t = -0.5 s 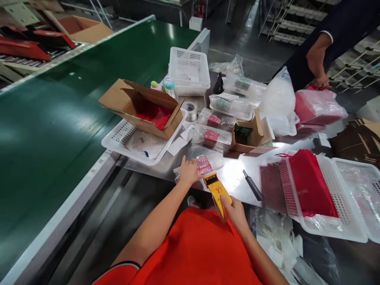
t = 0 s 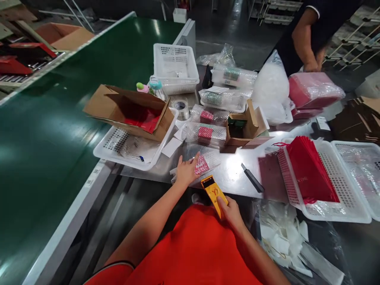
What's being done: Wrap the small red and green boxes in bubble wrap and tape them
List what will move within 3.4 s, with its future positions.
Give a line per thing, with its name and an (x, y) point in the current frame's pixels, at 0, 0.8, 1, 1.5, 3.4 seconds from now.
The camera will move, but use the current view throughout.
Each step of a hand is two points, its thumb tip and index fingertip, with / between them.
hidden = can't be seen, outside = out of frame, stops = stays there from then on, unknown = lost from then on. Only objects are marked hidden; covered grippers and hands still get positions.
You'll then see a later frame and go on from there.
yellow tape dispenser: (214, 195) (246, 187) (263, 177) (277, 166) (277, 163)
bubble-wrapped bundle of boxes: (198, 166) (196, 166) (197, 168) (211, 168) (205, 148)
left hand: (199, 174)/(195, 154) (205, 175)/(198, 154) (205, 172)/(202, 151) (213, 182)/(197, 164) (201, 147)/(202, 149)
right hand: (218, 197)/(218, 204) (247, 186)/(249, 195) (260, 187)/(263, 188) (254, 167)/(261, 161) (242, 157)/(241, 160)

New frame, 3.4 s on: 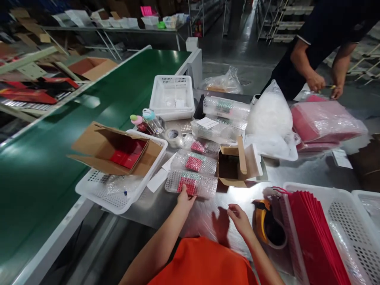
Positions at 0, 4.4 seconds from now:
bubble-wrapped bundle of boxes: (191, 184) (192, 167)
left hand: (185, 184)/(187, 185) (158, 257)/(173, 248)
right hand: (225, 208)/(227, 207) (197, 197)/(191, 196)

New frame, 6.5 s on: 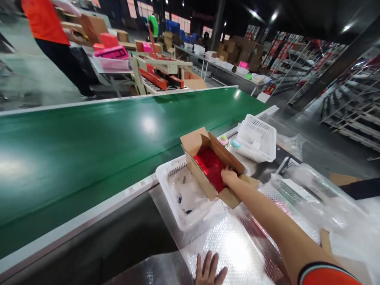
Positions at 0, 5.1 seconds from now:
right hand: (222, 179)/(222, 173) (213, 162)/(201, 152)

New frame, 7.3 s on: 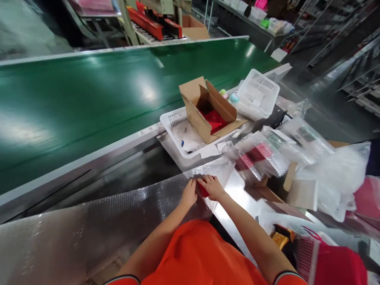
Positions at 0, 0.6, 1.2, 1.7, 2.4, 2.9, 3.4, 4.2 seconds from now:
long bubble wrap sheet: (148, 211) (179, 198) (220, 187) stops
bunch of small green boxes: hidden hidden hidden hidden (306, 219) (301, 229) (320, 244) (254, 216)
small green box: hidden hidden hidden hidden hidden hidden (290, 194) (245, 214)
left hand: (193, 192)/(197, 180) (205, 199)/(203, 180) (206, 200)/(201, 182) (261, 193)/(264, 191) unknown
right hand: (208, 195)/(197, 179) (226, 210)/(226, 194) (286, 216)/(285, 208) (293, 210)/(292, 202) (315, 225)/(309, 220) (315, 235)/(302, 227) (332, 248)/(318, 240) (247, 223)/(256, 207)

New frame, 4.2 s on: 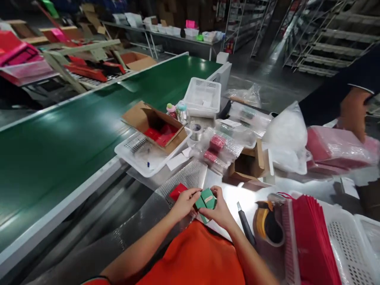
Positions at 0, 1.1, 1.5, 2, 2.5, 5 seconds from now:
long bubble wrap sheet: (151, 220) (151, 220) (151, 220) (151, 220) (130, 227) (99, 242)
small red box: (179, 192) (179, 192) (174, 199) (178, 200) (179, 200) (175, 201)
bunch of small green boxes: (207, 200) (177, 190) (178, 190) (179, 191) (181, 192) (172, 189)
small green box: (199, 202) (173, 191) (174, 191) (175, 193) (176, 193) hidden
right hand: (200, 209)/(210, 191) (178, 196)/(179, 189) (178, 198)/(179, 190) (182, 190)/(187, 181) (209, 171)/(209, 168) (175, 203)/(173, 198)

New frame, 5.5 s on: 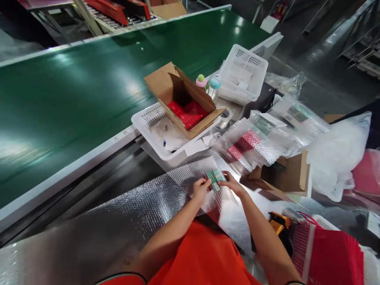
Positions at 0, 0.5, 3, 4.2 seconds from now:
long bubble wrap sheet: (151, 207) (154, 208) (148, 213) (146, 214)
small red box: (211, 186) (218, 177) (214, 176) (214, 174)
bunch of small green boxes: (216, 178) (210, 179) (206, 180) hidden

